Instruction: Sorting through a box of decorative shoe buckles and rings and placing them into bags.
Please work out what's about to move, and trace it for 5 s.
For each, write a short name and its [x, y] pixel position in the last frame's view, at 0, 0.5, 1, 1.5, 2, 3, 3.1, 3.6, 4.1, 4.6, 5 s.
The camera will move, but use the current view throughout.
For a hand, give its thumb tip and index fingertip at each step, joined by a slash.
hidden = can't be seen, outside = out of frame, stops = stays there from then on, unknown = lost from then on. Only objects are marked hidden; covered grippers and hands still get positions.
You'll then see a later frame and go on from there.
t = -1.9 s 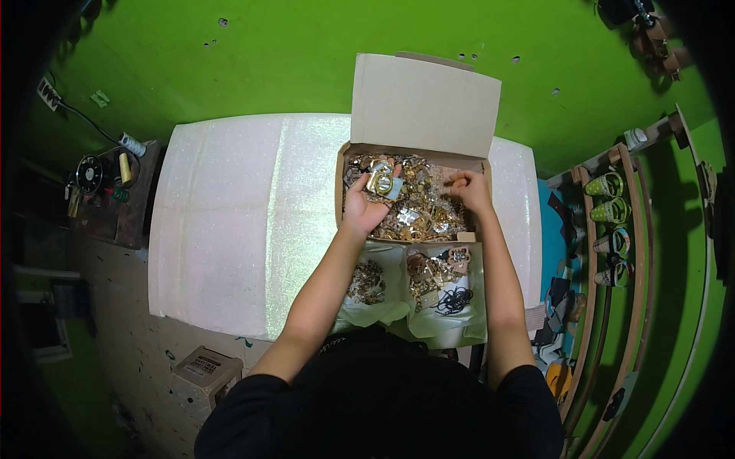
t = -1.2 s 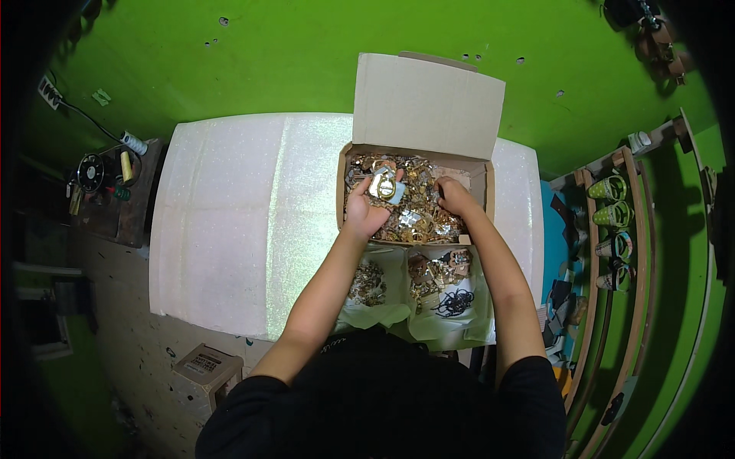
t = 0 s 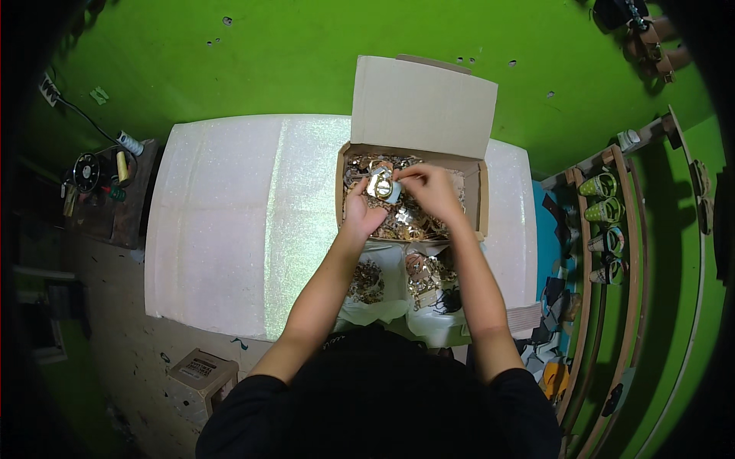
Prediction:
small gold ring buckle: hidden hidden hidden hidden hidden hidden hidden [408, 164] [411, 173] [412, 178] [414, 179]
right hand: [406, 183]/[403, 177] [447, 199]/[454, 196] [439, 206]/[449, 200] [437, 205]/[443, 196] [437, 193]/[437, 194] [380, 189]/[383, 193] [384, 184]/[381, 187] [413, 170]/[409, 159] [417, 169]/[417, 172] [419, 171]/[411, 174] [423, 171]/[415, 175]

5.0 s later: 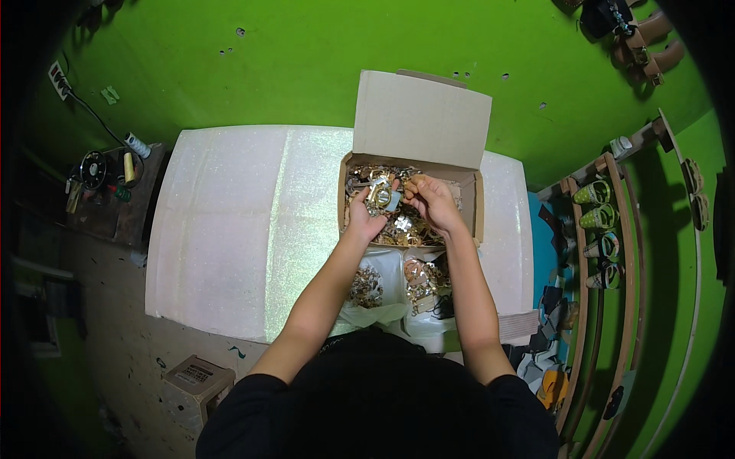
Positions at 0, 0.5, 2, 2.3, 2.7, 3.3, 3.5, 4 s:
small gold ring buckle: [409, 186] [411, 185] [418, 200] [417, 195] [417, 198] [421, 194] stops
right hand: [418, 178]/[410, 182] [416, 181]/[412, 182] [426, 197]/[421, 201] [422, 196]/[422, 195] [420, 195]/[419, 196] [416, 199]/[421, 188] [419, 197]/[423, 182] [430, 199]/[426, 181]

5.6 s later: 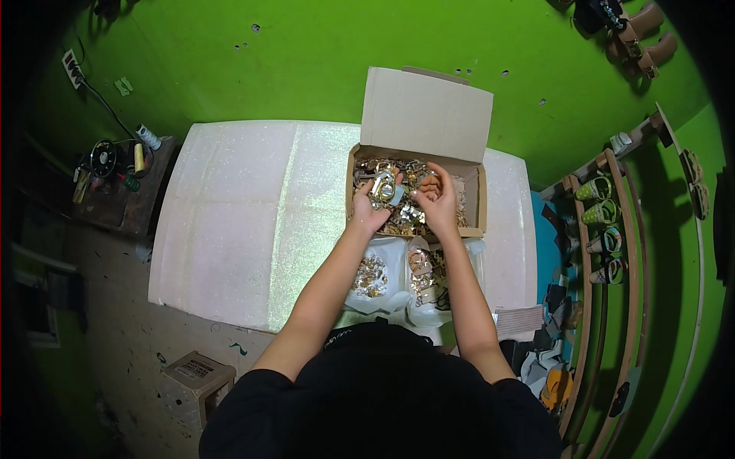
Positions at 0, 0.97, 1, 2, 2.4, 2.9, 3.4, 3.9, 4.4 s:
handful of metal buckles: [382, 190] [380, 195] [380, 195] [380, 196] [380, 192] [382, 197] [385, 207] stops
small gold ring buckle: [426, 181] [414, 170] [413, 170] [430, 192] [446, 204] [466, 251] [454, 248] hidden hidden
large cream rectangular buckle with metal back: [395, 194] [389, 192] [389, 192] [388, 193] [387, 189] [389, 194] [392, 205] stops
right hand: [418, 188]/[428, 166] [411, 177]/[415, 169] [413, 175]/[418, 165] [435, 180]/[428, 190] [447, 194]/[440, 201] [465, 255]/[463, 255] [457, 253]/[462, 245] [422, 255]/[428, 254] [439, 250]/[444, 245]

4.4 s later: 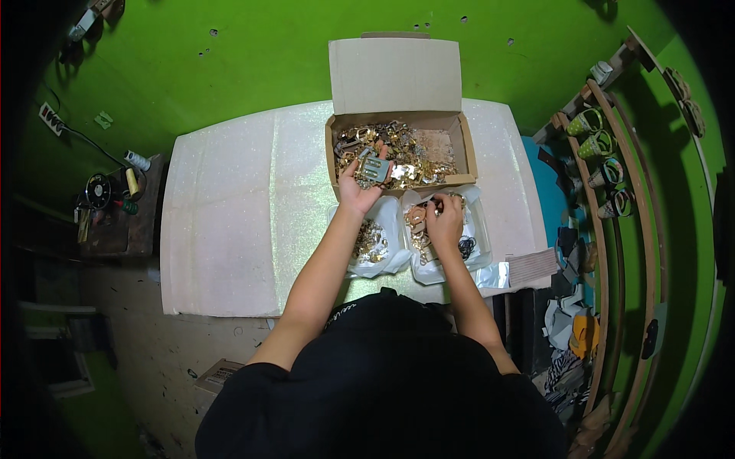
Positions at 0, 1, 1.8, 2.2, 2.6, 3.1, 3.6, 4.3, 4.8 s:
large cream rectangular buckle with metal back: [374, 170] [381, 150] [403, 142] [399, 145] [409, 157] [413, 162] [422, 157] [425, 162] [444, 205]
right hand: [434, 204]/[438, 198] [393, 143]/[397, 142] [391, 144]/[403, 132] [402, 138]/[407, 139] [414, 139]/[404, 146] [410, 148]/[408, 141] [419, 140]/[410, 144] [426, 149]/[424, 142] [446, 198]/[448, 186]

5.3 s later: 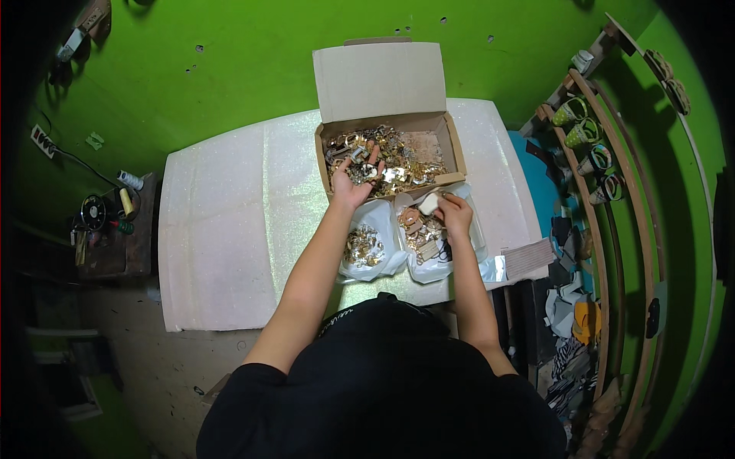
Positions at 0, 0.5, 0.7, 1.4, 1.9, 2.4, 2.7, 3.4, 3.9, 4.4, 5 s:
round pale gold ring buckle: hidden hidden hidden [366, 150] [396, 139] [396, 148] [400, 157] [406, 162] [409, 157] [399, 160] [402, 162]
right hand: [440, 199]/[446, 195] [404, 183]/[404, 177] [376, 172]/[375, 164] [363, 151]/[367, 144] [399, 137]/[404, 142] [391, 157]/[385, 151] [394, 152]/[390, 150] [394, 159]/[391, 155] [402, 154]/[398, 151] [398, 155]/[391, 156] [403, 161]/[397, 155]

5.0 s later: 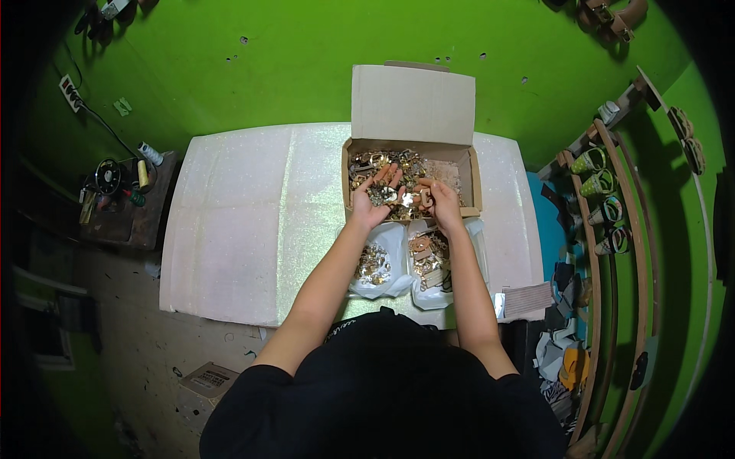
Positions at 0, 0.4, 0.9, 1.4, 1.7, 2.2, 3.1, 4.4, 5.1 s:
round pale gold ring buckle: [423, 189] [442, 226] hidden hidden hidden hidden hidden hidden hidden
left hand: [372, 175]/[388, 163] [374, 175]/[388, 165] [373, 175]/[389, 165] [377, 178]/[393, 170] [375, 178]/[391, 169] [375, 178]/[391, 168] [377, 178]/[390, 173] stops
right hand: [424, 189]/[419, 181] [438, 227]/[439, 220] [440, 221]/[446, 213] [402, 179]/[397, 169] [404, 176]/[404, 168] [408, 168]/[408, 167] [401, 170]/[401, 165] [394, 178]/[393, 170] [400, 176]/[400, 171]

